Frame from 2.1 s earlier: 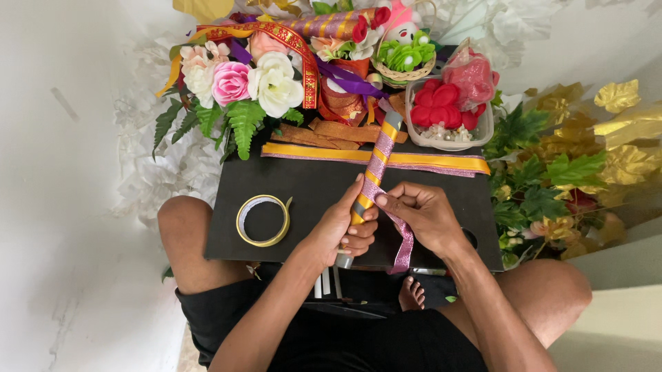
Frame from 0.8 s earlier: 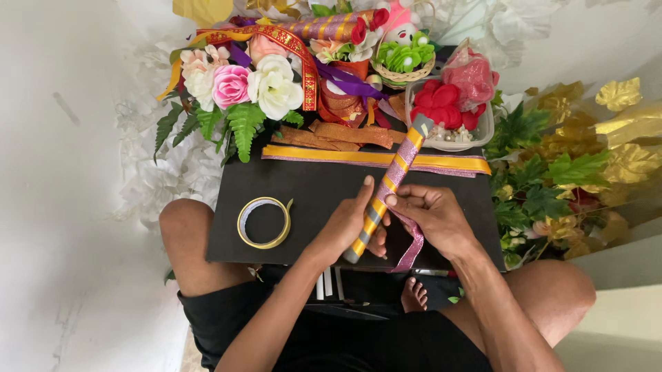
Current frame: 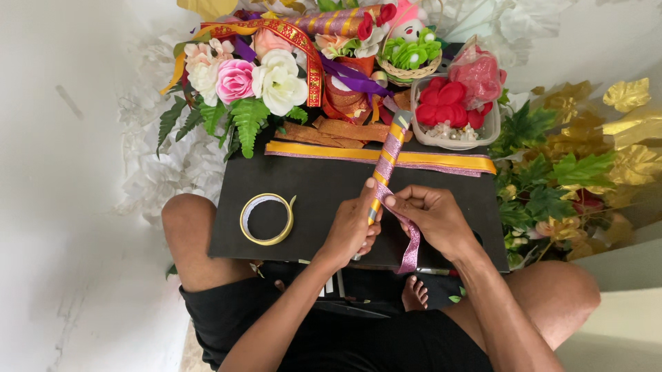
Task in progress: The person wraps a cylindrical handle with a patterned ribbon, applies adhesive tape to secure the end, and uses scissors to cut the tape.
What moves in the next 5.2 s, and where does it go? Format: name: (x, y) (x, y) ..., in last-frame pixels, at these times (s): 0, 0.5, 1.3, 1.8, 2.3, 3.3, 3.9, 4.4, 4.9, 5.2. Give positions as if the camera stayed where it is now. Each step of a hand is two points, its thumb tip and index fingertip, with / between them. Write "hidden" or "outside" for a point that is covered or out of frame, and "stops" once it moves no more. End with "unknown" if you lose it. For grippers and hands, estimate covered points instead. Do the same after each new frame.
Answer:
left hand: (372, 178)/(380, 219) (364, 177)/(376, 219) (359, 175)/(374, 219) (363, 175)/(374, 222) (365, 176)/(375, 224) (381, 181)/(383, 225) (367, 174)/(373, 219) stops

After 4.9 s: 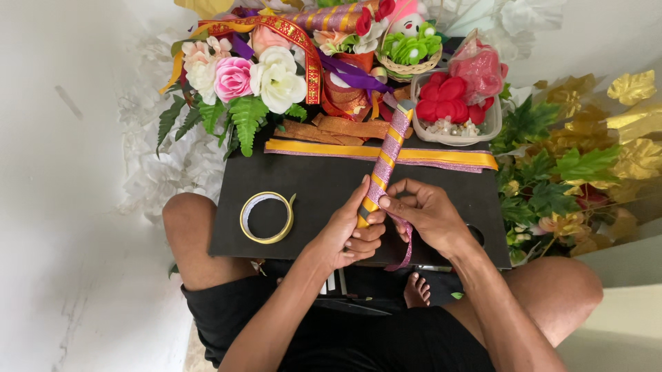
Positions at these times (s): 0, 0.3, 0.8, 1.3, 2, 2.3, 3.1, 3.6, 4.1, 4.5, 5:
gray tube with yellow and pink spiral stripes: (379, 180) (381, 180) (385, 179) (392, 179) (390, 176) (380, 173) (381, 172) (383, 171) (387, 172) (388, 173) (391, 170)
left hand: (364, 174)/(371, 218) (366, 176)/(370, 221) (367, 178)/(369, 222) (376, 175)/(388, 223) (379, 183)/(381, 222) (368, 175)/(375, 217) (362, 174)/(375, 219) (362, 173)/(375, 219) (365, 173)/(375, 221) (365, 174)/(377, 222) (376, 183)/(385, 225)

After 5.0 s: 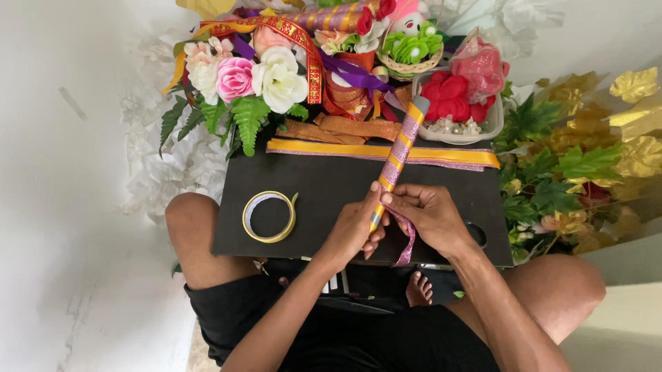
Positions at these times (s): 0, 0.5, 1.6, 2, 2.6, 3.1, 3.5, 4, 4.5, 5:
gray tube with yellow and pink spiral stripes: (393, 168) (385, 167) (376, 165) (377, 165) (383, 165) (388, 165) (389, 168) (396, 165) (395, 165) (383, 162)
left hand: (377, 181)/(387, 224) (372, 178)/(378, 219) (361, 171)/(369, 212) (362, 171)/(368, 212) (364, 176)/(367, 217) (365, 178)/(367, 219) (366, 182)/(365, 221) (376, 180)/(390, 223) (378, 180)/(383, 221) (367, 175)/(375, 216)

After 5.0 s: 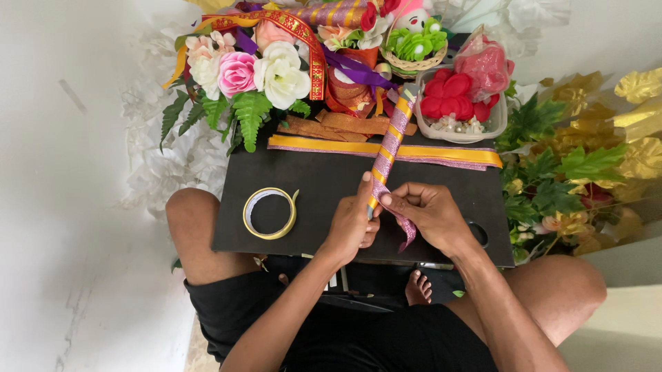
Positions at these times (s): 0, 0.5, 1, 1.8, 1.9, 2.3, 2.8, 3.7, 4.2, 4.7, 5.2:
gray tube with yellow and pink spiral stripes: (385, 160) (383, 157) (387, 158) (394, 162) (397, 163) (396, 163) (389, 158) (386, 156) (393, 155) stops
left hand: (369, 172)/(377, 214) (361, 165)/(373, 210) (362, 167)/(371, 211) (372, 173)/(377, 217) (373, 173)/(392, 220) (370, 176)/(384, 219) (371, 175)/(380, 215) (359, 166)/(371, 209) (366, 169)/(371, 214) (376, 169)/(394, 216) (375, 176)/(385, 219)
right hand: (382, 199)/(382, 205) (379, 195)/(381, 201) (378, 197)/(380, 199) (384, 202)/(380, 201) (384, 201)/(380, 200) (380, 197)/(378, 196) (380, 201)/(379, 200) (376, 196)/(379, 199) (380, 200)/(379, 190) stops

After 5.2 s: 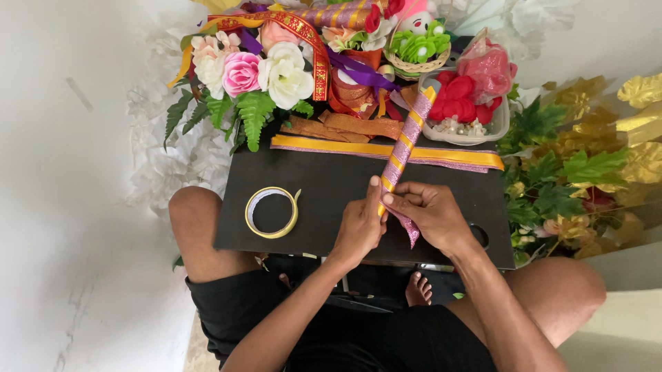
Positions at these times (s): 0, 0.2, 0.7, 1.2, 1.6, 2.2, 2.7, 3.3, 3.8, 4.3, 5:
gray tube with yellow and pink spiral stripes: (399, 158) (393, 157) (381, 152) (385, 152) (393, 154) (402, 155) (390, 163) (369, 159) (332, 160) (335, 171) (329, 184)
pink glitter ribbon: (408, 223) (406, 222) (399, 218) (399, 218) (401, 223) (410, 225) (405, 230) (393, 215) (392, 185) (410, 186) (403, 196)
left hand: (377, 177)/(387, 220) (373, 177)/(385, 217) (353, 167)/(372, 211) (356, 168)/(371, 211) (365, 170)/(370, 216) (377, 171)/(393, 192) (388, 212)/(382, 202) (381, 200)/(378, 191) (374, 192)/(364, 175) (380, 193)/(368, 179) (364, 176)/(363, 187)
right hand: (380, 197)/(378, 193) (381, 200)/(379, 195) (381, 201)/(380, 205) (378, 200)/(378, 202) (382, 205)/(381, 194) (387, 207)/(382, 202) (376, 216)/(375, 213) (399, 187)/(387, 207) (385, 188)/(374, 197) (383, 189)/(384, 185) (376, 199)/(377, 193)

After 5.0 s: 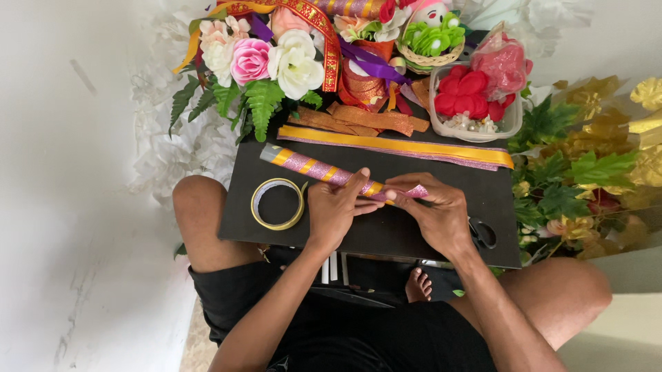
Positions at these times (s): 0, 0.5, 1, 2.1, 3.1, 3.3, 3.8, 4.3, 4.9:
pink glitter ribbon: (413, 192) (413, 187) (412, 183) (412, 183) (410, 186) (408, 186) (409, 189) (404, 191) (397, 194)
left hand: (374, 170)/(371, 181) (374, 176)/(372, 185) (377, 179)/(373, 182) (383, 186)/(378, 180) (386, 186)/(368, 182) (387, 190)/(372, 185) (384, 181)/(369, 184) (384, 193)/(379, 186) (387, 182)/(376, 187)
right hand: (385, 195)/(386, 189) (388, 190)/(389, 188) (390, 192)/(391, 184) (393, 191)/(394, 186) (393, 191)/(393, 191) (396, 191)/(394, 194) (395, 194)/(394, 197) (395, 192)/(390, 202) (395, 193)/(394, 198)

